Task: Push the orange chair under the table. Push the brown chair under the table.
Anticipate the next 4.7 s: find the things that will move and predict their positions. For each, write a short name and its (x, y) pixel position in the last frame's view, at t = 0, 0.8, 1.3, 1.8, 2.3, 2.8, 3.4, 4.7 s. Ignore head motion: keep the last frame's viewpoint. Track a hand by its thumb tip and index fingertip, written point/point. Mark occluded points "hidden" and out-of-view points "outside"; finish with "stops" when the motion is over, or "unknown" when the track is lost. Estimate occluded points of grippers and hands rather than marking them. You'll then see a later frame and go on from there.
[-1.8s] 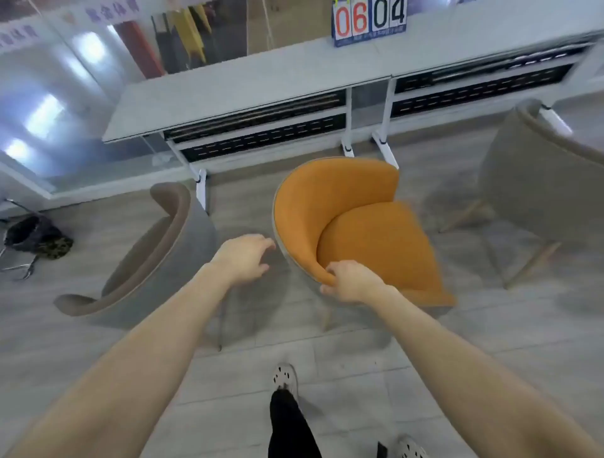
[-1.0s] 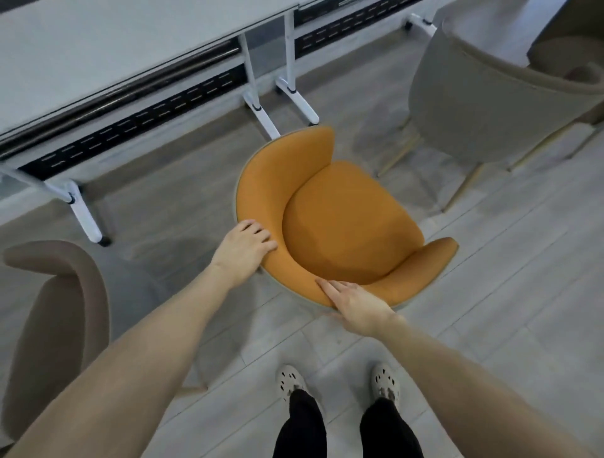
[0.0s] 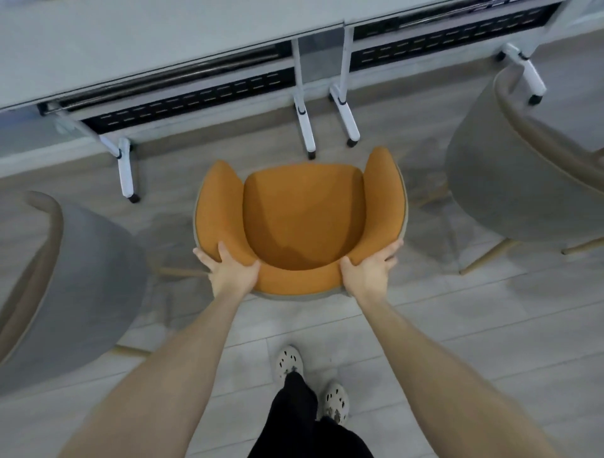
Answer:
orange armchair: (302, 225) (297, 125) (300, 77) (300, 68) (192, 110) stops
brown armchair: (66, 288) (66, 288) (66, 288) (66, 288) (66, 288) (70, 293) (88, 292) (144, 213)
left hand: (260, 259)/(222, 241) (284, 157)/(244, 152) (291, 108)/(256, 114) (276, 104)/(254, 102) (116, 217)/(116, 222) (40, 358)/outside (52, 353)/(19, 342) (10, 246)/outside
right hand: (346, 258)/(402, 242) (348, 142)/(394, 121) (348, 88)/(386, 64) (341, 72)/(356, 61) (174, 172)/(176, 167) (84, 282)/(50, 262) (67, 282)/(69, 263) (98, 218)/(128, 191)

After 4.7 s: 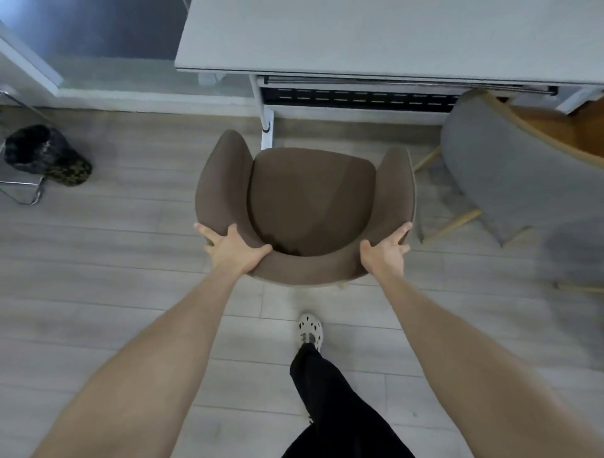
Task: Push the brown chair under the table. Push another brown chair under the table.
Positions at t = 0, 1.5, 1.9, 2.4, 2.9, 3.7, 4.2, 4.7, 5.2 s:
brown armchair: (308, 210) (315, 151) (307, 139) (307, 139) (307, 139) hidden hidden hidden hidden
left hand: (272, 246)/(234, 227) (278, 148)/(261, 135) (297, 227)/(293, 212) (459, 309)/(453, 280) outside outside outside outside outside
right hand: (368, 244)/(412, 224) (374, 159)/(403, 149) (387, 247)/(401, 237) (568, 395)/(577, 378) outside outside outside outside outside

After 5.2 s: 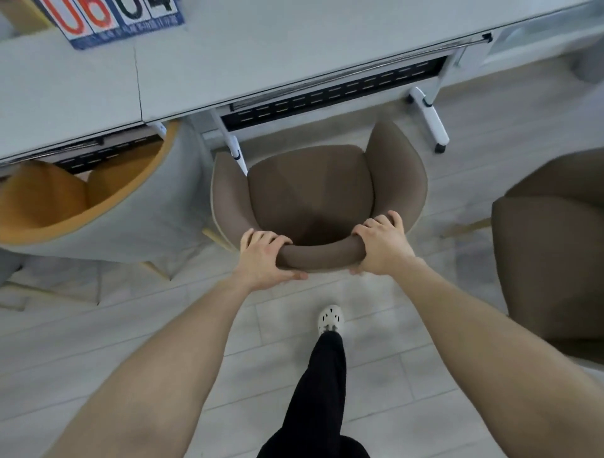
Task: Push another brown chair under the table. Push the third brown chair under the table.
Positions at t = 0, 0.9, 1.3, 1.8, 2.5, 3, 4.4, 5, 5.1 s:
brown armchair: (314, 200) (306, 144) (318, 150) stops
brown armchair: (554, 255) (554, 255) (554, 255) (554, 255) (554, 255) (554, 255) outside (565, 185) (550, 175)
left hand: (307, 275)/(292, 245) (304, 181)/(287, 171) (376, 174)/(364, 156) (590, 284)/(569, 257) outside outside outside outside outside
right hand: (347, 273)/(354, 238) (340, 190)/(342, 163) (436, 192)/(439, 181) outside outside outside outside outside outside

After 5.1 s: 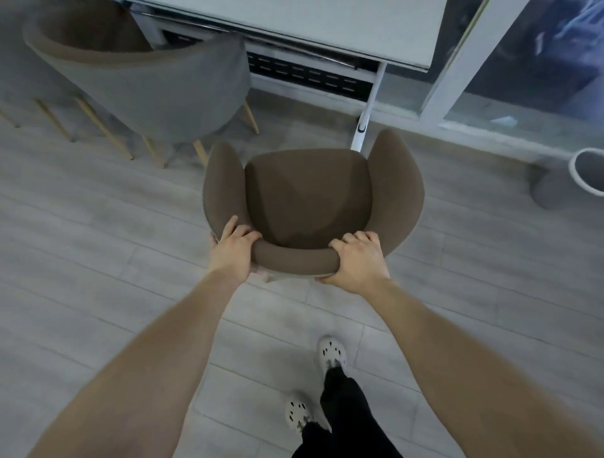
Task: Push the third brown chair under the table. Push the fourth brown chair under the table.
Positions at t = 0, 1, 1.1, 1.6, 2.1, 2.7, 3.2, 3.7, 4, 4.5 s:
brown armchair: (311, 206) (322, 137) (324, 134) (329, 126) (373, 163) (373, 163) hidden hidden hidden hidden
left hand: (251, 267)/(260, 241) (252, 158)/(262, 133) (254, 154)/(265, 131) (261, 136)/(272, 113) (119, 103)/(123, 98) outside outside outside outside outside
right hand: (315, 280)/(334, 256) (287, 162)/(312, 153) (290, 157)/(315, 147) (295, 139)/(323, 135) (155, 92)/(173, 87) outside outside outside outside outside

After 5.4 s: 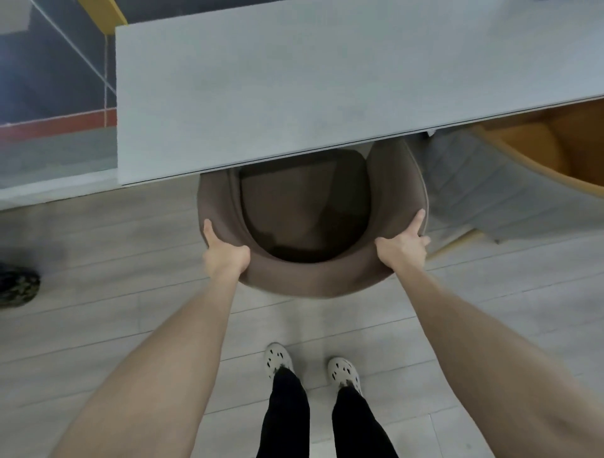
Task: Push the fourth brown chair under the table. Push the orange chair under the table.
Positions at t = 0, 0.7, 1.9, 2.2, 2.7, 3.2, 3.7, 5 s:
brown armchair: (310, 217) (312, 251) (308, 271) (309, 272) (306, 275) (299, 276) (295, 272) (325, 256)
left hand: (241, 251)/(204, 224) (253, 308)/(205, 285) (241, 330)/(194, 308) (240, 331)/(194, 308) (236, 336)/(191, 313) (227, 335)/(181, 314) (231, 332)/(184, 311) (559, 183)/(512, 179)
right hand: (384, 243)/(426, 212) (399, 282)/(436, 243) (388, 297)/(435, 264) (393, 302)/(434, 264) (391, 305)/(431, 267) (381, 305)/(421, 268) (374, 297)/(418, 264) outside

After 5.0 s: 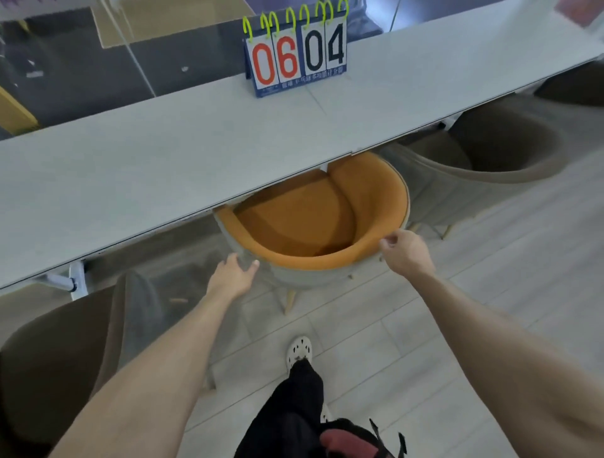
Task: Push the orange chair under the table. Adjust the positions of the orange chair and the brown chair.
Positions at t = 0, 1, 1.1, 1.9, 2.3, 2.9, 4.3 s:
orange armchair: (311, 222) (309, 239) (310, 242) (321, 275) (318, 280) (305, 278) (330, 263)
brown armchair: (85, 354) (85, 354) (85, 354) (85, 354) (85, 354) (85, 354) (26, 416)
left hand: (257, 260)/(236, 258) (273, 263)/(233, 250) (276, 267)/(235, 255) (292, 315)/(242, 307) (289, 336)/(238, 323) (271, 327)/(219, 320) (114, 426)/(106, 369)
right hand: (384, 239)/(387, 246) (388, 203)/(398, 170) (391, 207)/(401, 173) (406, 252)/(425, 222) (404, 258)/(421, 229) (384, 255)/(403, 227) (258, 338)/(230, 305)

